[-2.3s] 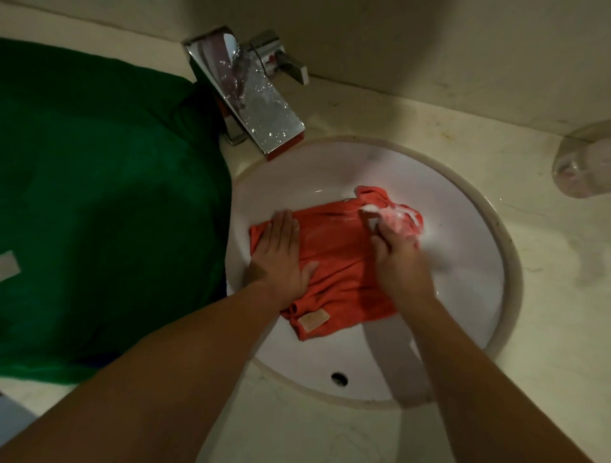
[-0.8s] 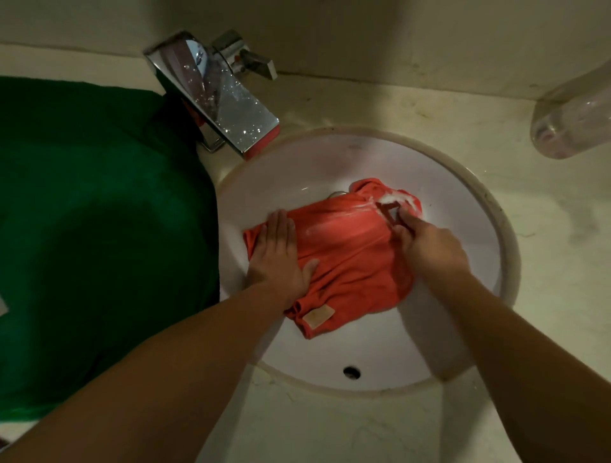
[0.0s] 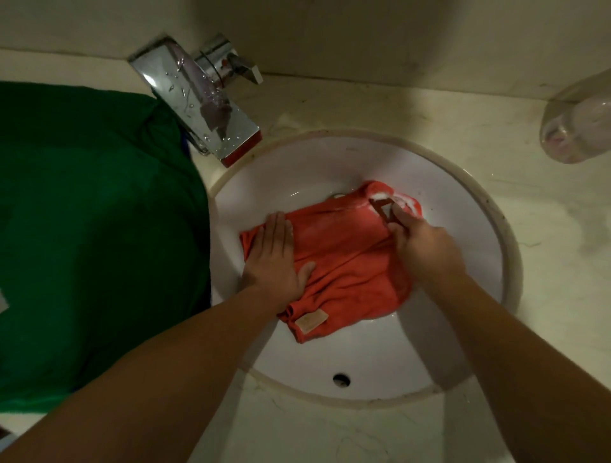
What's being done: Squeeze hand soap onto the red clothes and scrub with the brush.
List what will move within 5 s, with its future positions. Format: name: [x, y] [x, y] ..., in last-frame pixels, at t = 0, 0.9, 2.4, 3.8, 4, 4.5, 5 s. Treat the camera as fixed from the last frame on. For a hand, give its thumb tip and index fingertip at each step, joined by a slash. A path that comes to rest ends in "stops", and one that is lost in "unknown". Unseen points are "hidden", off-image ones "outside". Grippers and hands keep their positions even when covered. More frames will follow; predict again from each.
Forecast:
red garment: [336, 260] [335, 259] [333, 242] [316, 237] [312, 235] [317, 238] [322, 244]
red-handled scrub brush: [392, 220] [384, 218] [371, 219] [398, 243] [342, 269] [359, 253] [366, 236]
left hand: [310, 260]/[280, 226] [311, 258]/[281, 222] [331, 265]/[320, 231] [295, 266]/[286, 233] [297, 265]/[286, 233] [302, 269]/[290, 236] [315, 252]/[298, 211]
right hand: [393, 223]/[392, 205] [379, 223]/[377, 205] [364, 227]/[360, 205] [401, 249]/[399, 232] [335, 279]/[330, 251] [367, 256]/[362, 240] [367, 246]/[364, 226]

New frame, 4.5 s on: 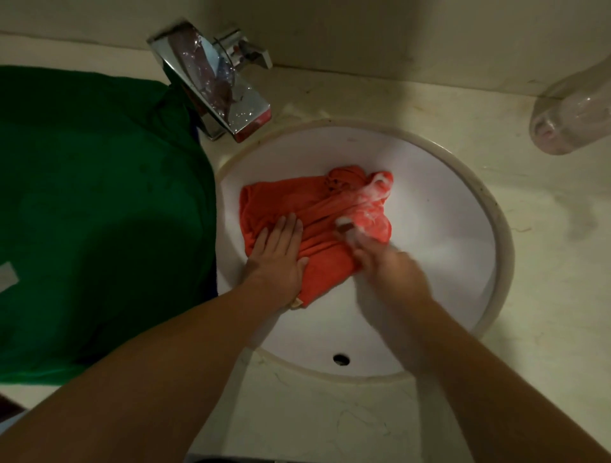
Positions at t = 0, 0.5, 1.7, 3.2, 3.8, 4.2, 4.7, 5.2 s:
red garment: [317, 227] [322, 235] [322, 244] [343, 251] [330, 251] [333, 246] [390, 191] [366, 213]
red-handled scrub brush: [358, 241] [364, 225] [338, 224] [447, 99] [456, 104] stops
left hand: [302, 257]/[291, 225] [315, 241]/[299, 202] [318, 250]/[295, 208] [354, 201]/[334, 175] [308, 212]/[295, 185] [320, 194]/[307, 200] [411, 76]/[375, 80] [351, 258]/[343, 221]
right hand: [365, 243]/[360, 228] [365, 234]/[363, 216] [339, 231]/[331, 213] [453, 108]/[445, 90] [344, 197]/[355, 178] [377, 184]/[380, 176] [529, 82]/[527, 84] [459, 245]/[459, 258]

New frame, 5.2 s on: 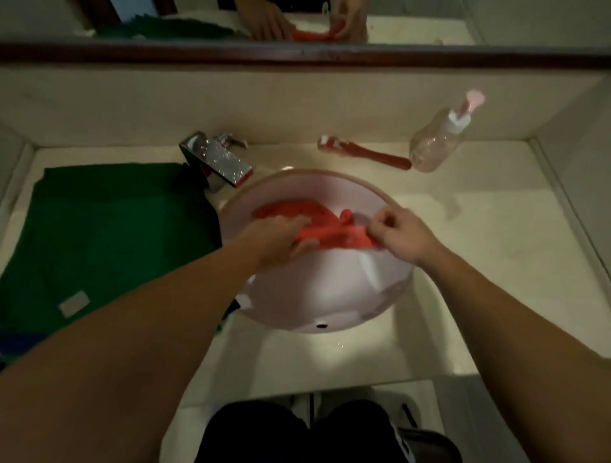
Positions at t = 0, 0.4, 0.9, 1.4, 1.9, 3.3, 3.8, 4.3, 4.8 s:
red garment: [320, 225] [316, 280] [321, 286] [315, 287] stops
red-handled scrub brush: [365, 154] [365, 154] [389, 135] [391, 128] [419, 128] [507, 101] [495, 105] [488, 120] [379, 178]
left hand: [312, 248]/[305, 230] [337, 225]/[323, 213] [359, 200]/[344, 186] [353, 177]/[340, 174] [390, 135]/[386, 148] [455, 122]/[450, 144] [447, 121]/[441, 144] [440, 131]/[433, 155] [353, 175]/[348, 179]
right hand: [371, 230]/[373, 238] [383, 214]/[380, 214] [371, 156]/[367, 147] [370, 162]/[367, 156] [403, 161]/[394, 159] [477, 94]/[472, 102] [473, 97]/[470, 107] [475, 94]/[472, 97] [373, 180]/[367, 187]

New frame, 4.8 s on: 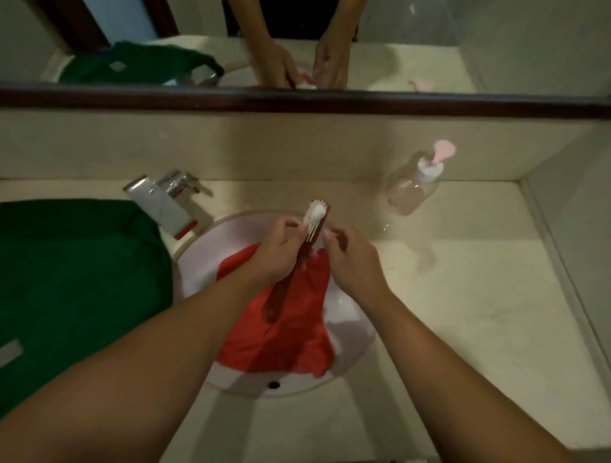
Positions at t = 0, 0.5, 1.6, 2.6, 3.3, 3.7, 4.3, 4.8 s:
red garment: [286, 325] [286, 325] [274, 326] [265, 326] [275, 318] [279, 319] [272, 313] [273, 311]
red-handled scrub brush: [298, 258] [245, 278] [286, 274] [249, 279] [291, 268] [309, 271] [311, 268] [305, 268]
left hand: [303, 226]/[300, 229] [234, 246]/[256, 254] [238, 292]/[229, 270] [237, 292]/[226, 268] [238, 294]/[229, 271] [238, 291]/[227, 269] [234, 291]/[218, 269] [230, 293]/[217, 269]
right hand: [323, 234]/[319, 239] [259, 259]/[250, 258] [280, 281]/[275, 262] [259, 284]/[258, 270] [287, 277]/[287, 264] [307, 279]/[309, 268] [309, 274]/[310, 262] [297, 277]/[297, 266]

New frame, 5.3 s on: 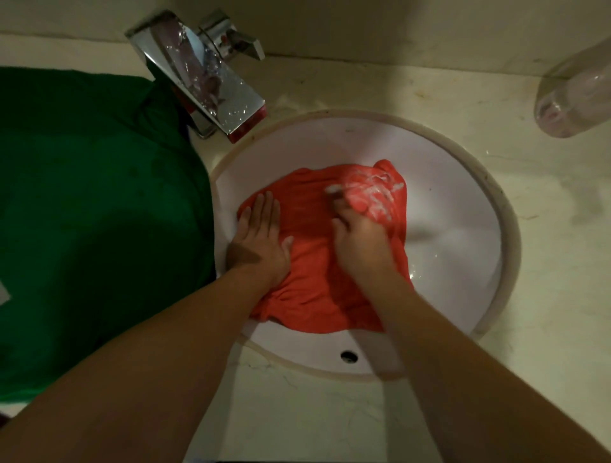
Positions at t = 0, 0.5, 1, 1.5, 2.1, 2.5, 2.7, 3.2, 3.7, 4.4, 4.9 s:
red garment: [320, 248] [324, 249] [324, 240] [328, 239] [325, 237] [335, 234] [335, 227] [327, 231] [328, 222] [323, 221] [325, 226]
red-handled scrub brush: [342, 207] [360, 231] [357, 222] [390, 219] [373, 218] [399, 223] [314, 244] [363, 239] [381, 203] [397, 230] [402, 229]
left hand: [289, 229]/[270, 194] [292, 233]/[273, 196] [293, 235]/[271, 194] [290, 238]/[269, 199] [289, 233]/[271, 197] [288, 225]/[277, 190] [284, 227]/[272, 193] [306, 238]/[296, 206] [314, 242]/[303, 215] [292, 245]/[291, 214] [295, 243]/[289, 210]
right hand: [333, 224]/[331, 206] [362, 235]/[360, 214] [359, 233]/[353, 217] [387, 229]/[384, 215] [361, 233]/[354, 216] [393, 229]/[389, 211] [330, 254]/[317, 232] [361, 246]/[351, 222] [369, 216]/[365, 197] [394, 240]/[385, 222] [396, 237]/[392, 220]

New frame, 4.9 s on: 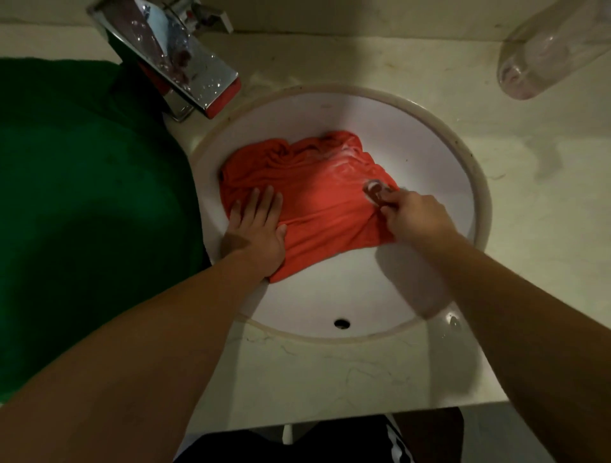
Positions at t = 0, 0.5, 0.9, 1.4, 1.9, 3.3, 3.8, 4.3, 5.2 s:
red garment: [310, 202] [311, 196] [311, 197] [313, 198] [312, 188] [309, 208] [312, 216] stops
red-handled scrub brush: [384, 199] [339, 186] [381, 193] [371, 218] [331, 218] [327, 178] [317, 171] [357, 172] [349, 180]
left hand: [282, 222]/[273, 190] [287, 210]/[274, 186] [283, 215]/[269, 183] [294, 226]/[278, 194] [297, 227]/[291, 197] [295, 231]/[280, 197] [288, 202]/[271, 172] [291, 215]/[276, 184] [291, 216]/[270, 187]
right hand: [379, 207]/[374, 192] [337, 191]/[333, 175] [384, 198]/[381, 183] [359, 225]/[351, 209] [330, 228]/[321, 212] [323, 187]/[314, 168] [331, 177]/[321, 155] [352, 181]/[343, 162] [355, 186]/[345, 167]

